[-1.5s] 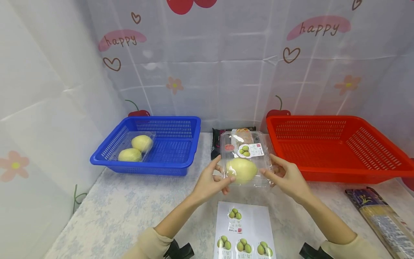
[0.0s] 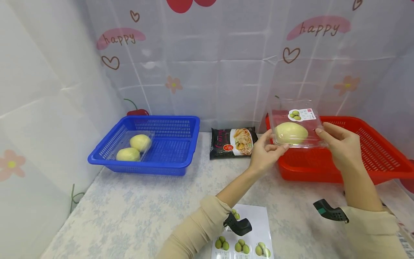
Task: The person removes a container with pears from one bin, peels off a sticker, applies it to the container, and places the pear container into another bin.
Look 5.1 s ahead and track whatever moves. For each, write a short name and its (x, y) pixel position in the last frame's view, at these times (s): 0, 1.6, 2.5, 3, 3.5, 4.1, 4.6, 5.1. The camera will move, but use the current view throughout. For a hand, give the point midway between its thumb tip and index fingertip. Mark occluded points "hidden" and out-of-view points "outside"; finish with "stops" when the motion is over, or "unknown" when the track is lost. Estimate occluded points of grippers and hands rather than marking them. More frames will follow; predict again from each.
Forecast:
clear plastic container with one pear: (298, 124) (304, 142) (302, 146) (303, 147) (302, 148) stops
left hand: (282, 137) (305, 149) (307, 145) (308, 144) (308, 148) (268, 151) (225, 146) (180, 134)
right hand: (322, 126) (329, 138) (325, 142) (321, 145) (319, 152) (319, 143) (286, 133) (244, 133)

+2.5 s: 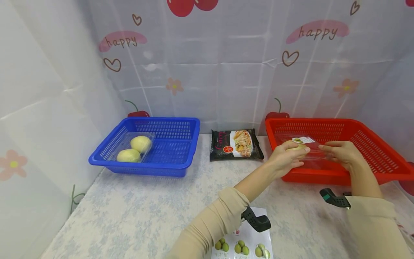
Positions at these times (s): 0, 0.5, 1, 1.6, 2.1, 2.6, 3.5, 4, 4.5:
left hand: (306, 147) (307, 146) (307, 150) (267, 153) (225, 147) (181, 136) (119, 133) (120, 136) (128, 137)
right hand: (324, 144) (321, 147) (318, 153) (318, 145) (285, 135) (244, 134) (195, 136) (184, 130) (180, 129)

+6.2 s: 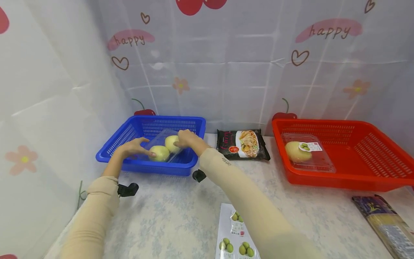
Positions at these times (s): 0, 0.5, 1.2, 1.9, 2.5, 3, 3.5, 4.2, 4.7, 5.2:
clear plastic container with two pears: (164, 146) (164, 145) (160, 148) (160, 144) (161, 133) (170, 130) (185, 133) (211, 137) (228, 141) (238, 147)
left hand: (154, 148) (150, 151) (138, 149) (143, 144) (141, 129) (149, 125) (162, 127) (187, 131) (203, 136) (213, 142)
right hand: (179, 142) (178, 143) (176, 149) (177, 142) (182, 131) (192, 128) (209, 130) (237, 136) (256, 142) (266, 149)

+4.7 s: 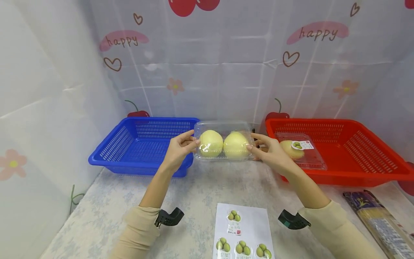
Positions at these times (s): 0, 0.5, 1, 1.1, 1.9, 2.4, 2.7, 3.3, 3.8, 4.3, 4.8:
clear plastic container with two pears: (223, 141) (233, 147) (236, 153) (236, 155) (234, 169) stops
left hand: (198, 137) (208, 142) (215, 151) (217, 154) (216, 169) (216, 170) (215, 170) (221, 183) (225, 207) (224, 217) (221, 220)
right hand: (250, 141) (261, 148) (264, 156) (264, 158) (259, 171) (257, 172) (258, 172) (258, 181) (236, 207) (228, 219) (228, 219)

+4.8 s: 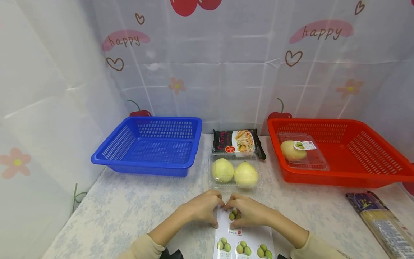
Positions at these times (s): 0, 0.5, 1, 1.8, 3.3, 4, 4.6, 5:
left hand: (222, 220) (224, 218) (224, 218) (224, 218) (231, 220) stops
right hand: (229, 219) (235, 213) (239, 214) (240, 215) (240, 217) (242, 220) (240, 216) (240, 216)

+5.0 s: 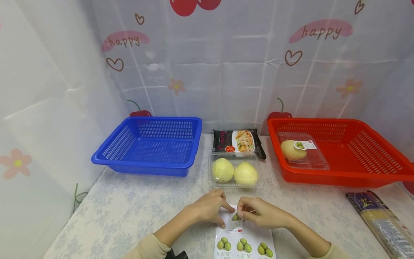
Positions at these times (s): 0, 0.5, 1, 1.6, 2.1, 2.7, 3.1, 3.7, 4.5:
pear label sticker: (235, 222) (237, 212) (241, 210) (245, 184) (243, 159) (241, 156) (241, 157) (240, 163) (238, 165)
left hand: (231, 221) (230, 220) (233, 210) (237, 167) (239, 160) (237, 161) (239, 164) (241, 169) (238, 168)
right hand: (240, 216) (242, 209) (246, 206) (251, 182) (249, 158) (247, 151) (245, 150) (244, 159) (241, 164)

